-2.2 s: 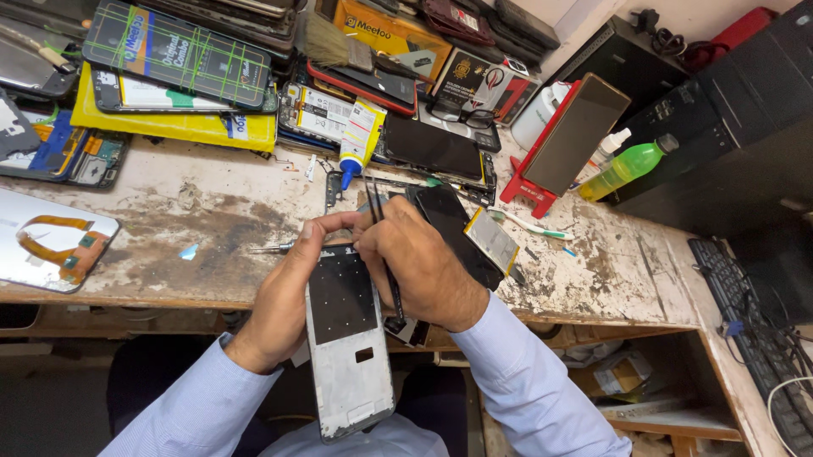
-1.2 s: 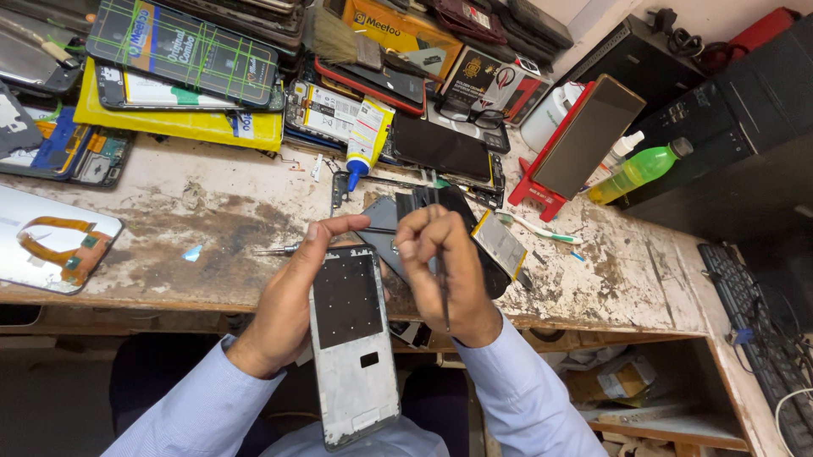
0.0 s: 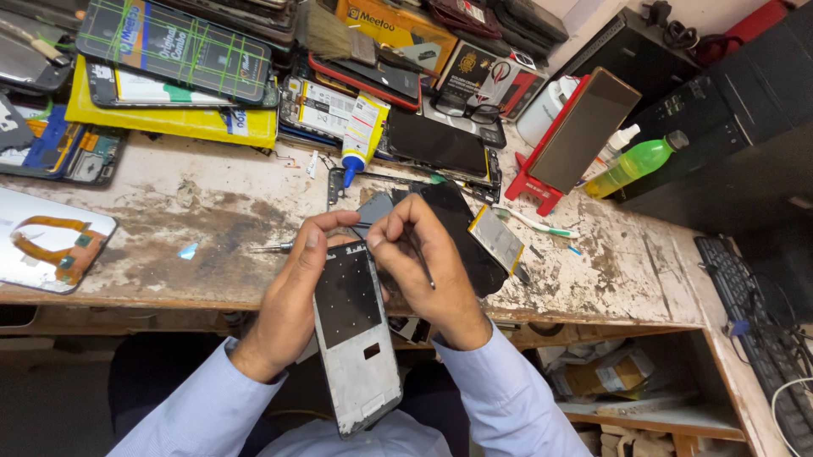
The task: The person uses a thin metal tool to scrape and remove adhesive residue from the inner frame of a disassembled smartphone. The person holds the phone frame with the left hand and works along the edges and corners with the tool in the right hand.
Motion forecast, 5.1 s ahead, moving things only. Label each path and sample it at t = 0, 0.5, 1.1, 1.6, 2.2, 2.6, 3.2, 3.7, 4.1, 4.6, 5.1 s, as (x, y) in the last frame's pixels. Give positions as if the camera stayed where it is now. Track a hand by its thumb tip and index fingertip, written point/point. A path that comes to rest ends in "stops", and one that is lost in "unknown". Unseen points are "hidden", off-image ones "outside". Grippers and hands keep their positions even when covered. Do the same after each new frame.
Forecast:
gray and black smartphone inner frame: (356, 336) (356, 342) (350, 341) (344, 340) (344, 328) (347, 322) (334, 337) (330, 332) stops
thin black metal tweezers: (415, 245) (395, 258) (433, 263) (431, 255) (423, 280) (422, 288) (409, 284) (422, 284) (413, 283) (395, 280) (395, 280)
left hand: (310, 228)/(357, 218) (313, 230)/(360, 220) (301, 221)/(362, 220) (275, 227)/(361, 226) (263, 222)/(352, 223) (264, 227)/(348, 220) (276, 210)/(362, 230) (279, 206)/(365, 234) stops
right hand: (376, 239)/(395, 237) (379, 260)/(382, 249) (402, 253)/(419, 250) (390, 244)/(413, 246) (400, 266)/(404, 248) (397, 270)/(396, 252) (373, 269)/(379, 252) (393, 264)/(397, 254) (383, 265)/(387, 257) (362, 264)/(369, 255) (361, 265)/(368, 257)

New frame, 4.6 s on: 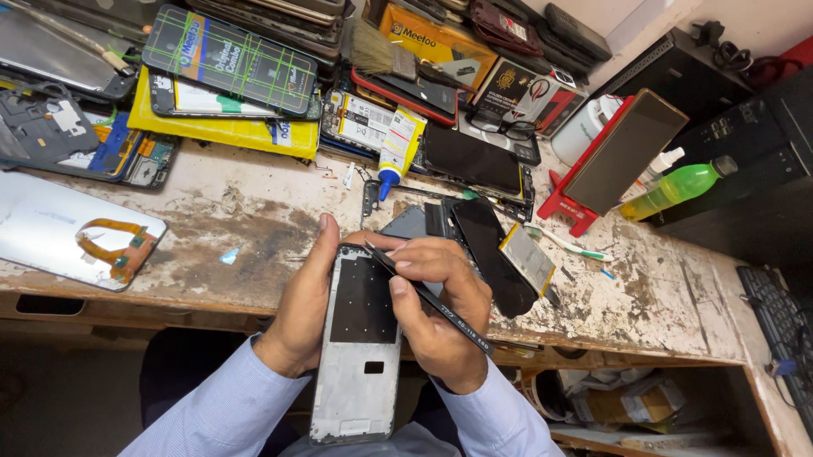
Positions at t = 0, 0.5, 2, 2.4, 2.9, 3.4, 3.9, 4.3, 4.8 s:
gray and black smartphone inner frame: (360, 344) (359, 343) (355, 346) (353, 347) (350, 346) (349, 348) (345, 349) stops
thin black metal tweezers: (429, 297) (429, 297) (414, 302) (417, 302) (414, 305) (411, 304) (407, 303) (410, 299) (442, 280)
left hand: (323, 217)/(400, 246) (324, 217)/(400, 247) (326, 218)/(387, 252) (327, 218)/(390, 256) (328, 217)/(386, 258) (324, 217)/(383, 259) (325, 217)/(381, 259) (322, 214)/(381, 261) (335, 216)/(409, 265)
right hand: (397, 279)/(405, 271) (396, 279)/(404, 272) (384, 280)/(393, 273) (388, 281)/(398, 274) (386, 282)/(395, 275) (380, 282)/(389, 275) (380, 283)/(388, 275) (380, 287)/(388, 280) (401, 258)/(390, 245)

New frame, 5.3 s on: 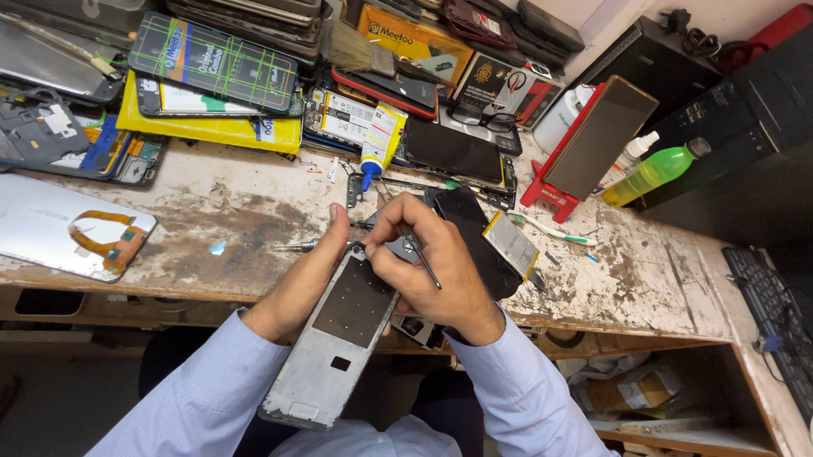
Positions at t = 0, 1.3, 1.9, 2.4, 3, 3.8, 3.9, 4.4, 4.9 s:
gray and black smartphone inner frame: (333, 336) (329, 341) (319, 300) (331, 239) (339, 236) stops
thin black metal tweezers: (414, 242) (413, 238) (448, 227) (474, 246) stops
left hand: (334, 211)/(402, 267) (332, 204)/(405, 221) (297, 204)/(393, 243) (395, 263)/(403, 226) (387, 273)/(401, 273) (386, 273)/(397, 267) stops
right hand: (380, 253)/(383, 243) (370, 249)/(392, 239) (398, 223)/(424, 221) (432, 233)/(453, 233) (428, 244)/(456, 245) (428, 252)/(454, 252) stops

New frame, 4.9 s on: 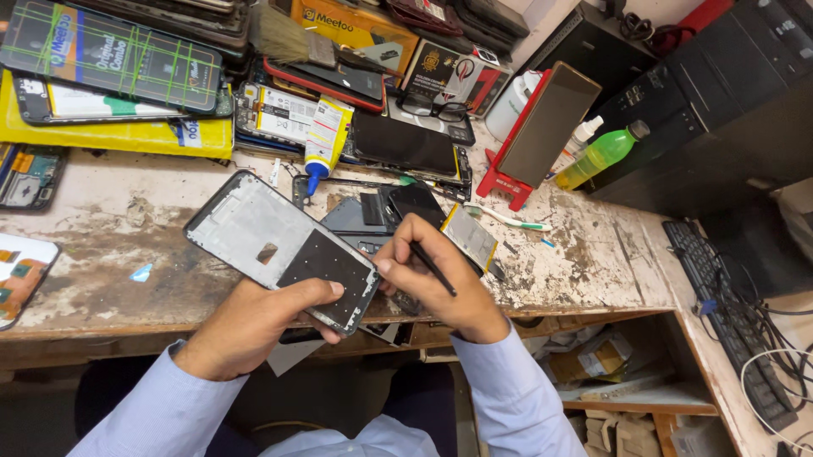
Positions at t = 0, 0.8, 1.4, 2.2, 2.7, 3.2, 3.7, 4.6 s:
thin black metal tweezers: (422, 254) (422, 252) (416, 259) (414, 253) (416, 257) (410, 257) (403, 254) (394, 237)
left hand: (331, 287)/(346, 277) (332, 291)/(348, 282) (334, 295)/(355, 255) (338, 294)/(356, 264) (337, 298)/(358, 266) (338, 299)/(348, 283) (337, 299)/(346, 283) (334, 303)/(342, 286)
right hand: (381, 261)/(404, 260) (382, 267)/(406, 258) (374, 267)/(400, 260) (363, 253)/(395, 252) (366, 254)/(397, 254) (357, 251)/(394, 254) (355, 255)/(381, 245) (343, 244)/(375, 232)

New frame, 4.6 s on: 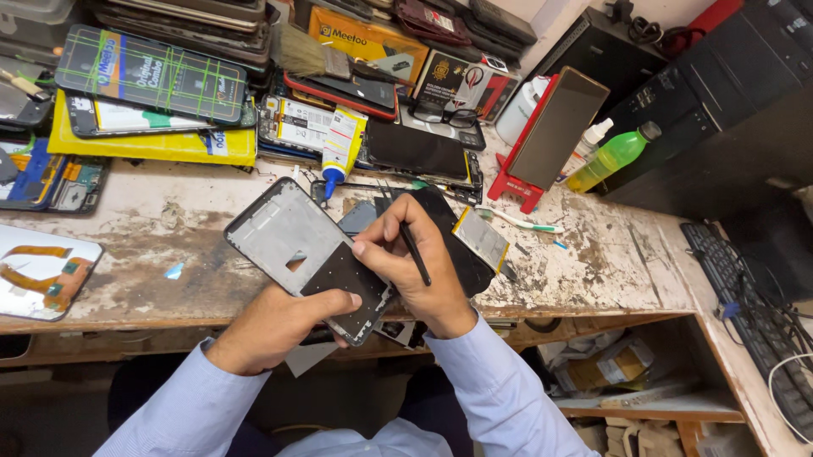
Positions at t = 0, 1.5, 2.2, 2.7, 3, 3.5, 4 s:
gray and black smartphone inner frame: (309, 259) (305, 259) (314, 257) (332, 334) (329, 393) (308, 278) (297, 278)
thin black metal tweezers: (408, 237) (408, 246) (374, 258) (488, 274) (506, 285) (451, 282) (443, 297)
left hand: (351, 301)/(358, 284) (352, 297)/(357, 286) (359, 299)/(362, 278) (399, 338)/(426, 294) (448, 380)/(488, 325) (373, 311)/(378, 255) (344, 297)/(340, 254)
right hand: (360, 244)/(390, 233) (363, 250)/(391, 244) (369, 272)/(367, 262) (456, 247)/(472, 260) (468, 272)/(484, 269) (404, 277)/(423, 266) (429, 268)/(402, 256)

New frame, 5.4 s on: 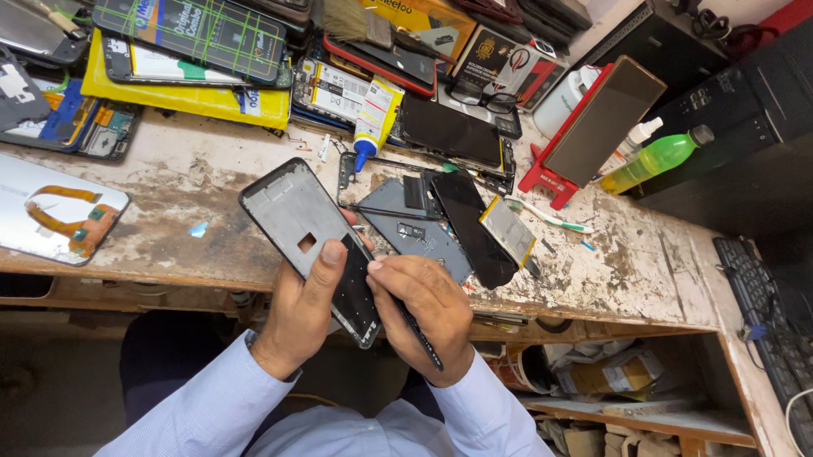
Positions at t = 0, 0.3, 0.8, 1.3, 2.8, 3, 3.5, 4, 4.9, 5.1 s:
gray and black smartphone inner frame: (314, 251) (316, 253) (319, 255) (320, 255) (331, 269) (329, 264) (329, 263) (323, 261) (330, 263) (336, 265)
thin black metal tweezers: (406, 315) (414, 322) (412, 320) (406, 306) (436, 258) (440, 262) (440, 252) (429, 284) (443, 245) (438, 252)
left hand: (334, 247)/(351, 223) (338, 250)/(352, 224) (340, 252)/(354, 225) (335, 253)/(353, 227) (357, 269)/(373, 243) (353, 266)/(372, 239) (360, 267)/(373, 235) (350, 262)/(368, 230) (352, 261)/(374, 238) (358, 266)/(378, 238)
right hand: (371, 279)/(377, 268) (377, 283)/(382, 271) (378, 283)/(382, 270) (378, 281)/(381, 268) (380, 246)/(410, 248) (397, 261)/(415, 250) (382, 243)/(413, 239) (379, 249)/(409, 248) (384, 248)/(416, 233) (375, 241)/(411, 236)

